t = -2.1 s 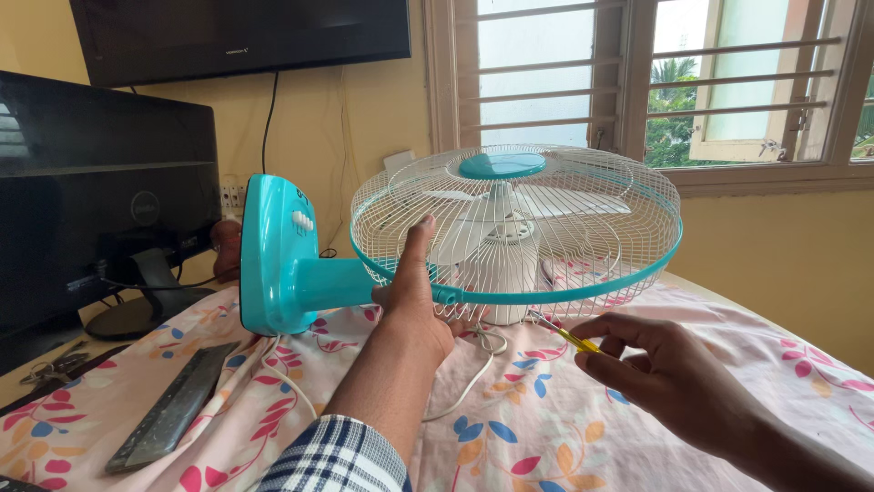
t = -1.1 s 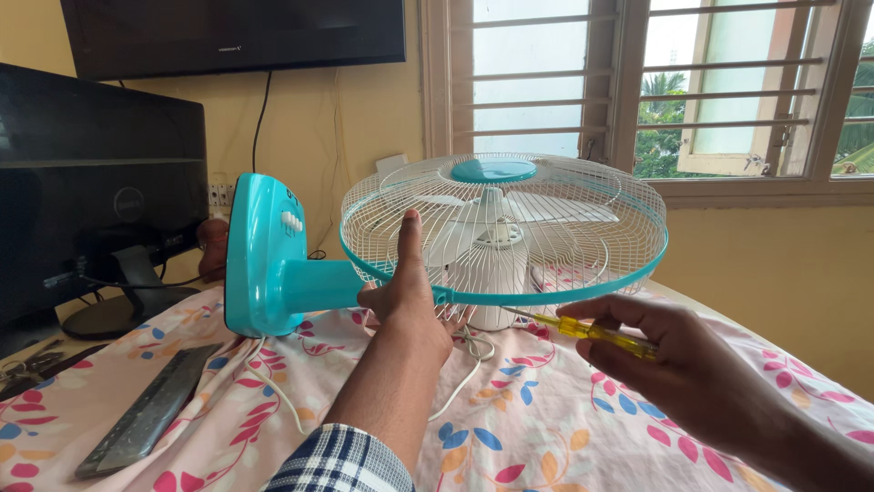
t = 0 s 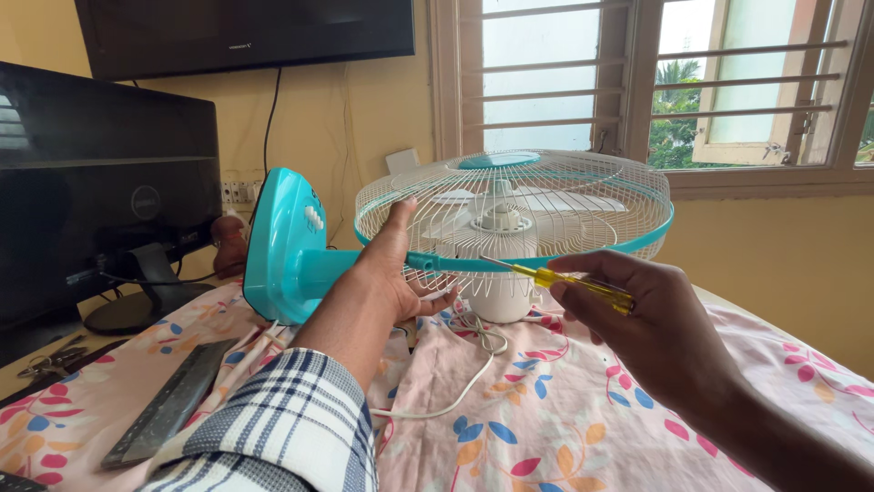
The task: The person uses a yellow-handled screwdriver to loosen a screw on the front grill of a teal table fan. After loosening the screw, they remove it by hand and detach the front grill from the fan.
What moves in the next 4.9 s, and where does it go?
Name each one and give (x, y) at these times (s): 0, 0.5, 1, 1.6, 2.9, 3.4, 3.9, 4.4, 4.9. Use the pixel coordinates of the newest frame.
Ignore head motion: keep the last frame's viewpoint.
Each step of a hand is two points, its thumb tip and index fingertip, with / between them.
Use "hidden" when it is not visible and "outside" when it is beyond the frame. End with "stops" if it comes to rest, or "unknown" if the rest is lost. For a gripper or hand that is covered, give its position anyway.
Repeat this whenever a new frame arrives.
yellow-handled screwdriver: (557, 280) (510, 305) (503, 321) (522, 306) (490, 287) (485, 289) (475, 280) (472, 290) (471, 298)
teal table fan: (467, 238) (449, 242) (457, 241) (458, 241) (450, 243) stops
left hand: (411, 196)/(416, 243) (365, 207)/(379, 240) (386, 204)/(412, 247) (406, 199)/(422, 241) (395, 186)/(418, 230) (396, 189)/(416, 232) (397, 195)/(413, 245) (390, 183)/(407, 253) (388, 205)/(369, 258)
right hand: (566, 295)/(553, 276) (509, 323)/(511, 296) (503, 336)/(510, 317) (529, 315)/(521, 303) (507, 283)/(495, 308) (506, 287)/(491, 303) (483, 274)/(486, 298) (481, 288)/(479, 305) (479, 295)/(477, 311)

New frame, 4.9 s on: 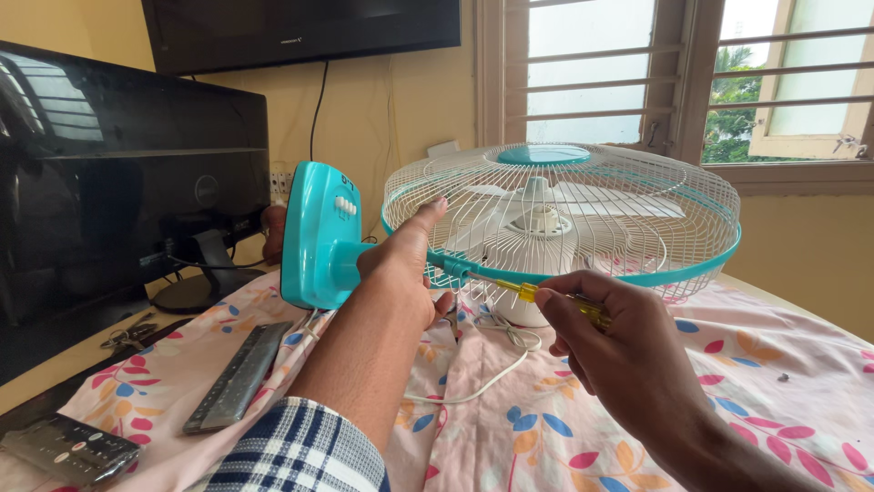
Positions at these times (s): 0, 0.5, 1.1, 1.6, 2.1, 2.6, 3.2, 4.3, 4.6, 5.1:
yellow-handled screwdriver: (530, 292) (527, 287) (550, 284) (554, 279) (555, 277) (559, 285) (566, 270) (557, 270) (566, 266) (576, 276)
left hand: (443, 197)/(420, 250) (441, 191)/(424, 247) (461, 199)/(451, 223) (462, 192)/(460, 218) (462, 191)/(459, 216) (468, 190)/(469, 214) (467, 192)/(466, 218) (471, 191)/(470, 217) (470, 189)/(464, 222) (474, 190)/(471, 224)
right hand: (539, 290)/(535, 306) (539, 278)/(530, 316) (566, 277)/(563, 316) (558, 282)/(553, 291) (570, 298)/(553, 266) (566, 282)/(572, 326) (574, 283)/(573, 270) (577, 278)/(580, 285) (573, 278)/(574, 265) (569, 285)/(586, 282)

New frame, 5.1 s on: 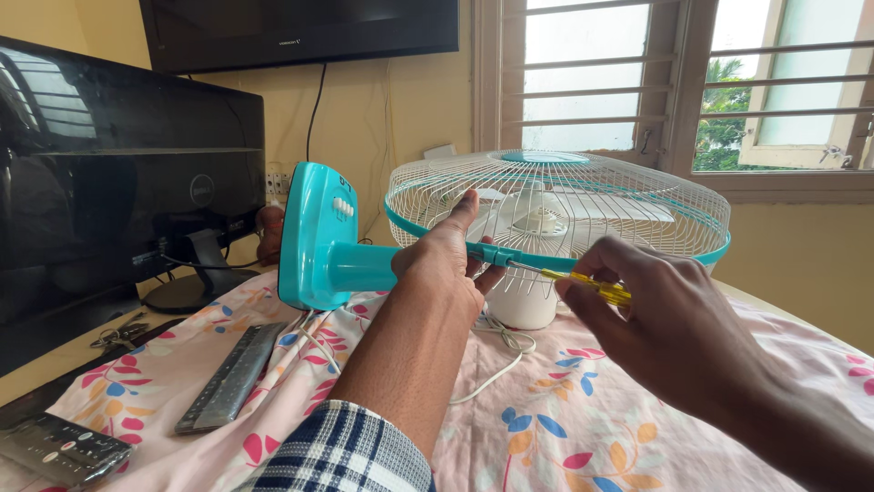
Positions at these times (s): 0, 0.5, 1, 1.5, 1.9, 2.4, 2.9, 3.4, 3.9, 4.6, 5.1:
yellow-handled screwdriver: (574, 279) (571, 272) (571, 288) (566, 292) (568, 277) (574, 268) (569, 261) (567, 267) (562, 279) (555, 291) (556, 292)
left hand: (474, 192)/(470, 225) (471, 193)/(468, 225) (471, 192)/(471, 223) (469, 188)/(467, 219) (467, 189)/(467, 217) (468, 191)/(465, 224) (468, 190)/(463, 221) (467, 191)/(464, 224) (442, 233)/(442, 234) (461, 240)/(464, 262) (464, 248)/(468, 259)
right hand: (567, 287)/(583, 285) (571, 282)/(580, 273) (552, 305)/(566, 278) (582, 309)/(563, 298) (583, 294)/(573, 269) (573, 282)/(572, 251) (581, 265)/(586, 254) (578, 276)/(577, 260) (578, 290)/(575, 270) (562, 305)/(566, 287) (568, 288)/(569, 331)

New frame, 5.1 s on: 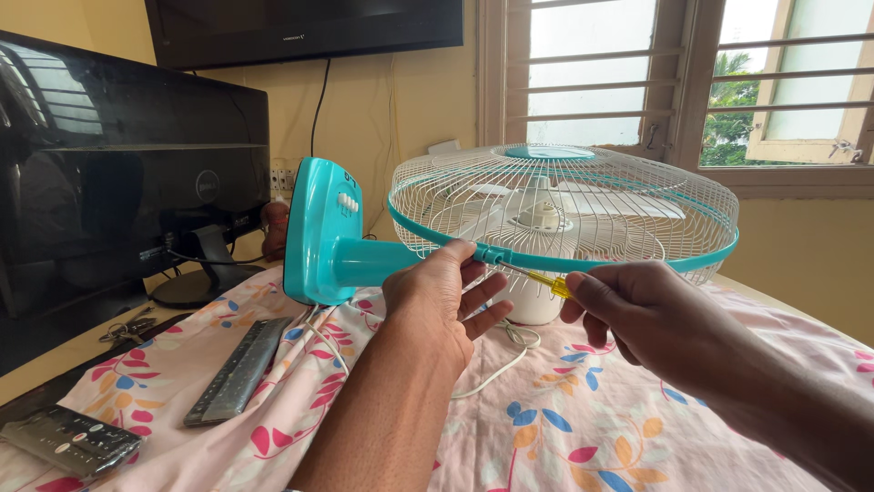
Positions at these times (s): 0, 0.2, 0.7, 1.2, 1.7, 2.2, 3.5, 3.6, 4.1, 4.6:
yellow-handled screwdriver: (560, 286) (561, 276) (571, 281) (567, 272) (575, 271) (573, 282) (548, 273) (546, 279) (534, 279) (542, 292)
left hand: (468, 242)/(472, 253) (468, 241)/(472, 254) (472, 244)/(475, 257) (470, 241)/(475, 256) (471, 244)/(476, 259) (471, 243)/(476, 259) (456, 244)/(458, 260) stops
right hand: (572, 282)/(573, 325) (567, 281)/(591, 303) (570, 296)/(584, 274) (576, 276)/(585, 281) (573, 287)/(580, 261) (593, 286)/(587, 308) (560, 287)/(551, 262) (562, 291)/(559, 273) (549, 302)/(541, 275) (546, 308)/(558, 282)

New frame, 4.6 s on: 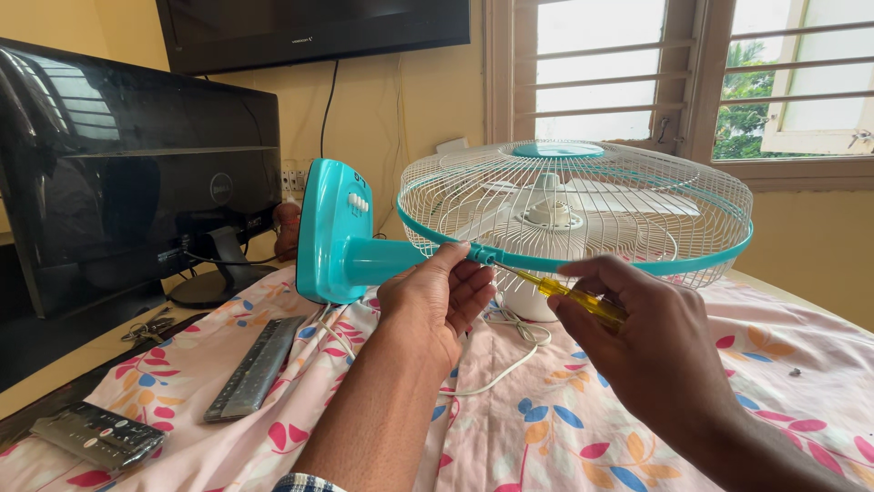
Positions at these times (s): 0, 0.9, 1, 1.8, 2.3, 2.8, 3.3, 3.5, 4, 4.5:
yellow-handled screwdriver: (553, 288) (546, 278) (546, 278) (547, 272) (542, 270) (541, 265) (540, 267) (545, 270) (551, 264) (557, 255)
left hand: (462, 244)/(466, 255) (447, 234)/(454, 254) (451, 239)/(454, 254) (454, 229)/(456, 241) stops
right hand: (557, 304)/(569, 278) (561, 290)/(546, 281) (556, 289)/(545, 280) (567, 265)/(561, 304) (556, 262)/(555, 305) (554, 258)/(550, 299) (552, 260)/(544, 294) (576, 273)/(571, 279) (575, 273)/(575, 286) (587, 259)/(581, 267)

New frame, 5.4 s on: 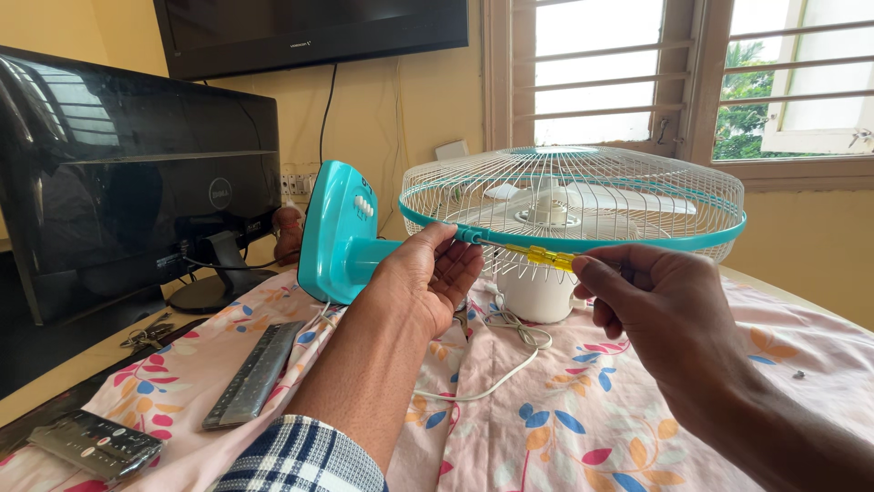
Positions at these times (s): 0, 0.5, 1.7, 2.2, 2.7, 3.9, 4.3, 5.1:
right hand: (579, 263)/(571, 274) (572, 283)/(577, 264) (585, 266)/(583, 269) (585, 280)/(585, 260) (589, 270)/(571, 263) (587, 275)/(579, 257) (592, 278)/(587, 267) (607, 258)/(587, 248)

